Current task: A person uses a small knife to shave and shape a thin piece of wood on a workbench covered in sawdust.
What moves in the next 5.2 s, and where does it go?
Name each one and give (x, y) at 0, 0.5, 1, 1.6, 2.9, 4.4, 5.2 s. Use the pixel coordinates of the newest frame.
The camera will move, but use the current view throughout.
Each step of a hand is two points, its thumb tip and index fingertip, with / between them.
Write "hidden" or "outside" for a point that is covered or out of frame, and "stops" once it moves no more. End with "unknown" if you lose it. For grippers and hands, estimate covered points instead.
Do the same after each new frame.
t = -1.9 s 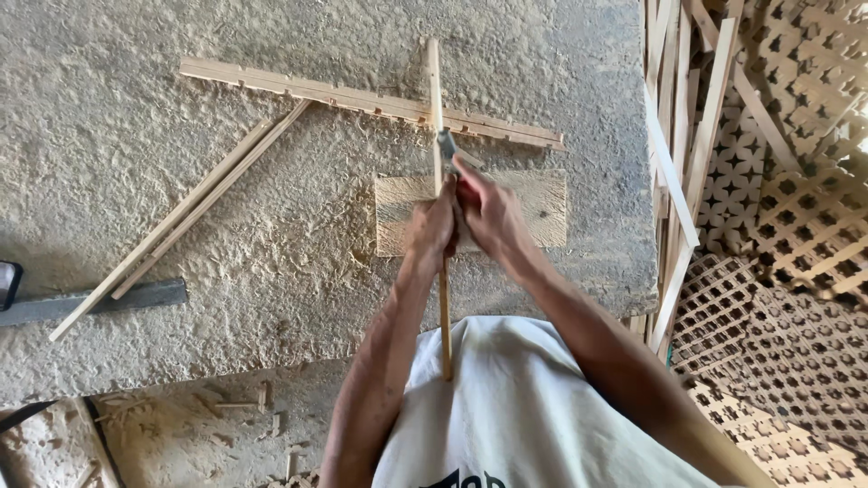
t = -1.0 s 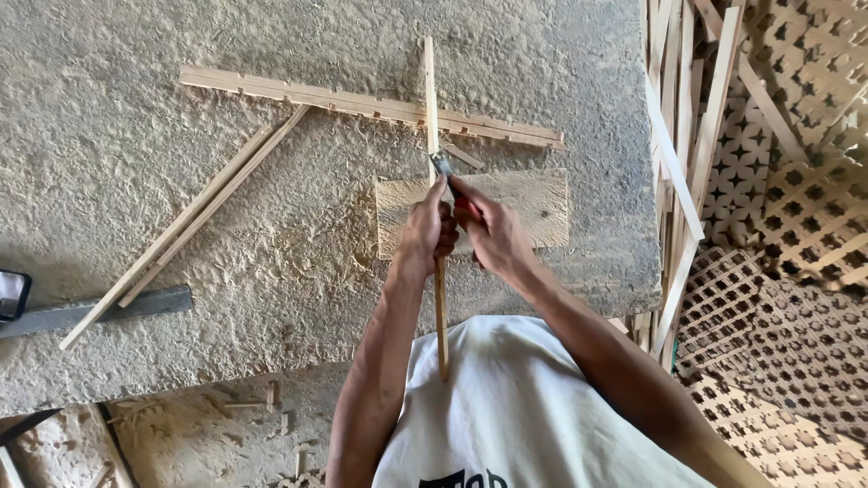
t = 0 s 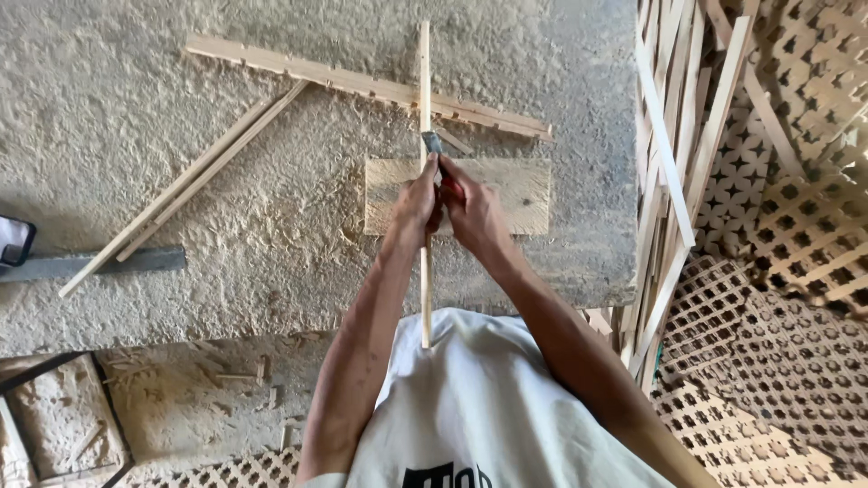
thin wooden strip: (426, 186) (437, 190) (446, 193) (441, 186) (433, 194) (438, 192) (445, 193)
small red-handled knife: (446, 174) (458, 186) (467, 180) (457, 162) (461, 185) (461, 170) (472, 170)
right hand: (439, 195)/(438, 160) (461, 197)/(452, 169) (476, 195)/(463, 165) (455, 183)/(448, 148) (463, 200)/(458, 176) (463, 194)/(459, 157) (473, 186)/(469, 157)

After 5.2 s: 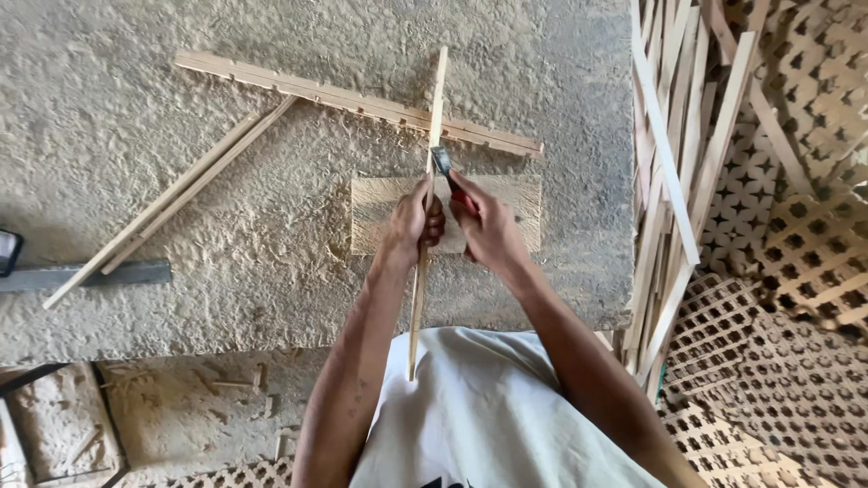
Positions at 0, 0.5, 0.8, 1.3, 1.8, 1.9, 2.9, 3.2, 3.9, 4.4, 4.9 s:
small red-handled knife: (456, 190) (452, 198) (452, 189) (450, 197) (449, 187) (448, 193) (445, 182) (447, 182) (445, 179) (448, 162) (450, 203)
left hand: (425, 174)/(431, 215) (441, 178)/(441, 211) (444, 180)/(447, 217) (439, 179)/(444, 216) (437, 175)/(438, 214) (429, 172)/(424, 210) (434, 175)/(439, 212) (429, 176)/(427, 217) (437, 180)/(441, 220) (433, 181)/(435, 220) (425, 178)/(427, 218)
right hand: (457, 206)/(453, 176) (455, 211)/(450, 181) (452, 208)/(449, 177) (450, 214)/(448, 186) (450, 209)/(447, 175) (450, 209)/(445, 180) (441, 204)/(441, 171) (447, 198)/(443, 166) (451, 200)/(444, 165) (449, 177)/(446, 150) (453, 221)/(448, 189)

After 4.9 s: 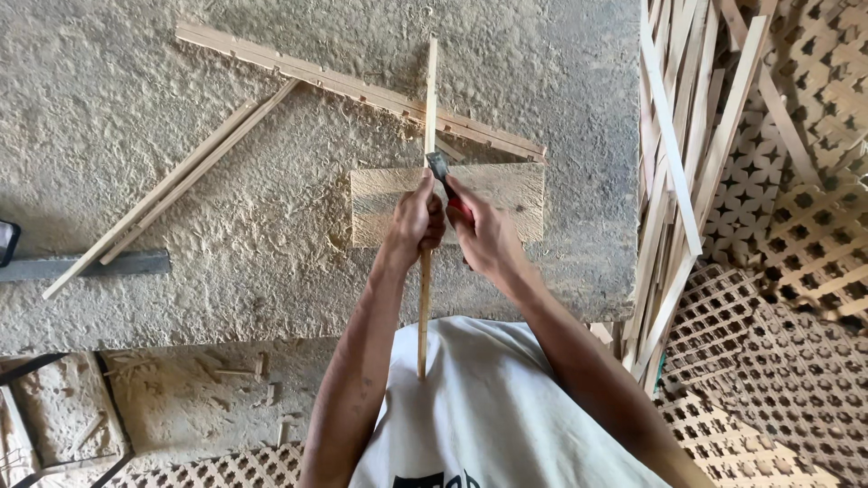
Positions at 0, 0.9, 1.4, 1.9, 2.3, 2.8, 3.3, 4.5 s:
small red-handled knife: (452, 195) (445, 156) (456, 195) (458, 171) (458, 191) (455, 187) (454, 164) (453, 179)
left hand: (426, 169)/(428, 210) (429, 174)/(422, 215) (437, 181)/(440, 217) (436, 182)/(441, 219) (436, 179)/(443, 218) (437, 184)/(443, 223) (429, 181)/(437, 222) (428, 183)/(435, 222)
right hand: (454, 213)/(450, 180) (447, 174)/(443, 144) (458, 213)/(456, 182) (460, 187)/(457, 156) (458, 207)/(456, 176) (456, 205)/(455, 171) (450, 181)/(450, 146) (449, 193)/(450, 163)

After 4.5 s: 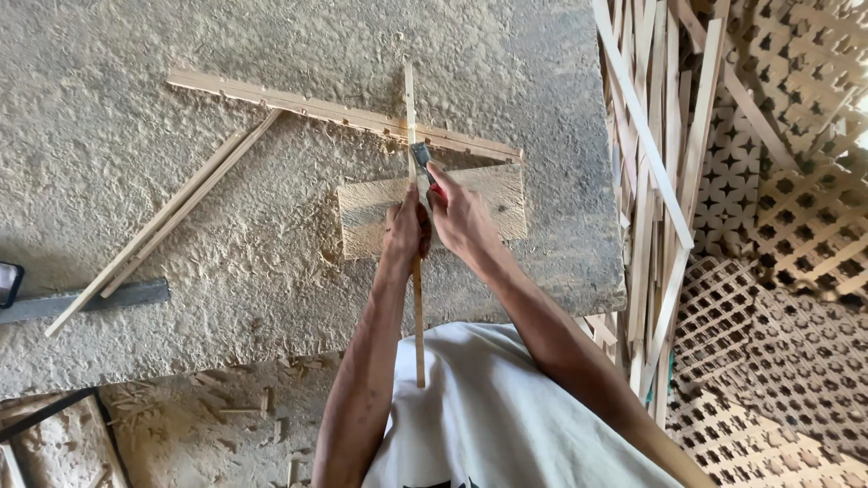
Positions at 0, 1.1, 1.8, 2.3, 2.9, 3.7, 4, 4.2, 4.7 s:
thin wooden strip: (415, 225) (408, 226) (412, 223) (416, 225) (416, 228) (413, 226) (411, 226) (411, 227) (390, 223)
small red-handled knife: (434, 182) (429, 186) (423, 138) (430, 184) (437, 216) (431, 210) (427, 200) (422, 191) (424, 209)
left hand: (412, 190)/(423, 226) (402, 184)/(411, 220) (402, 183)/(412, 221) (409, 188)/(427, 219) (416, 195)/(432, 217) (418, 196)/(429, 219) (416, 192)/(429, 223) (406, 188)/(427, 223) (388, 185)/(406, 196)
right hand: (431, 195)/(430, 167) (429, 199)/(428, 173) (420, 150)/(418, 125) (428, 196)/(424, 168) (439, 228)/(433, 201) (435, 229)/(427, 195) (432, 219)/(424, 187) (421, 209)/(417, 177) (426, 219)/(421, 195)

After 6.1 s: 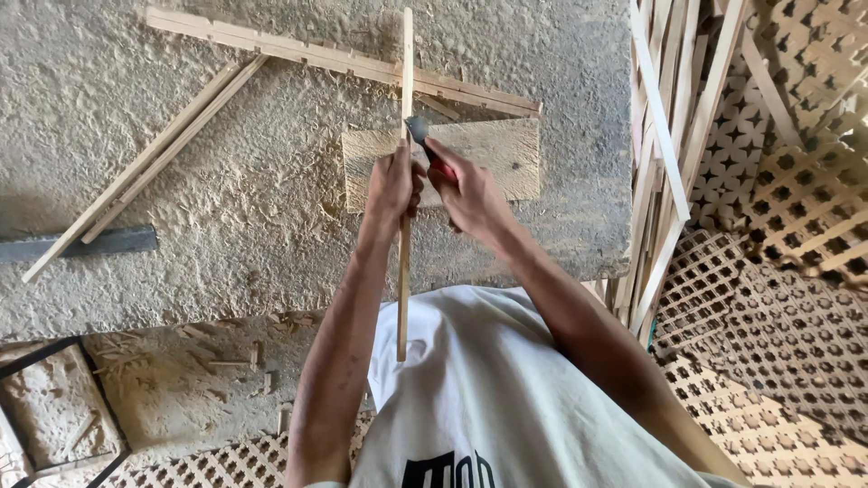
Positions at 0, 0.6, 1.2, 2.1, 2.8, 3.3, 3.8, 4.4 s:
small red-handled knife: (434, 159) (430, 163) (420, 164) (424, 167) (424, 149) (421, 169) (418, 145) (426, 175)
left hand: (400, 142)/(422, 175) (410, 140)/(418, 164) (410, 144)/(417, 172) (412, 146)/(409, 173) (405, 134)/(393, 175) (410, 147)/(394, 177) (407, 138)/(409, 181) (413, 143)/(400, 175)
right hand: (432, 172)/(426, 141) (429, 178)/(426, 150) (416, 177)/(416, 147) (422, 178)/(421, 148) (424, 165)/(420, 132) (424, 186)/(420, 158) (417, 162)/(417, 129) (427, 189)/(423, 163)

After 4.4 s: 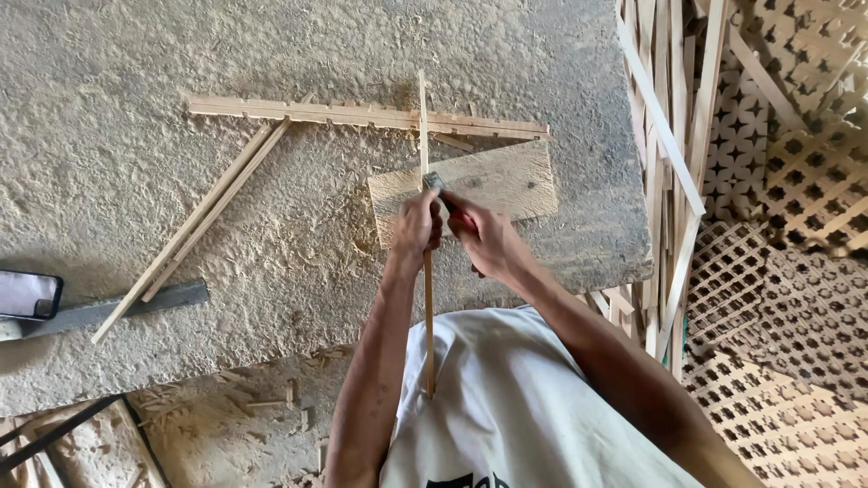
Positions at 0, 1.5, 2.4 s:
thin wooden strip: (427, 233) (425, 233) (408, 204)
small red-handled knife: (452, 209) (445, 208) (480, 171)
left hand: (437, 182)/(428, 211) (433, 190)/(431, 217) (407, 177)/(429, 185)
right hand: (454, 221)/(447, 198) (447, 224)/(443, 196) (482, 193)/(486, 151)

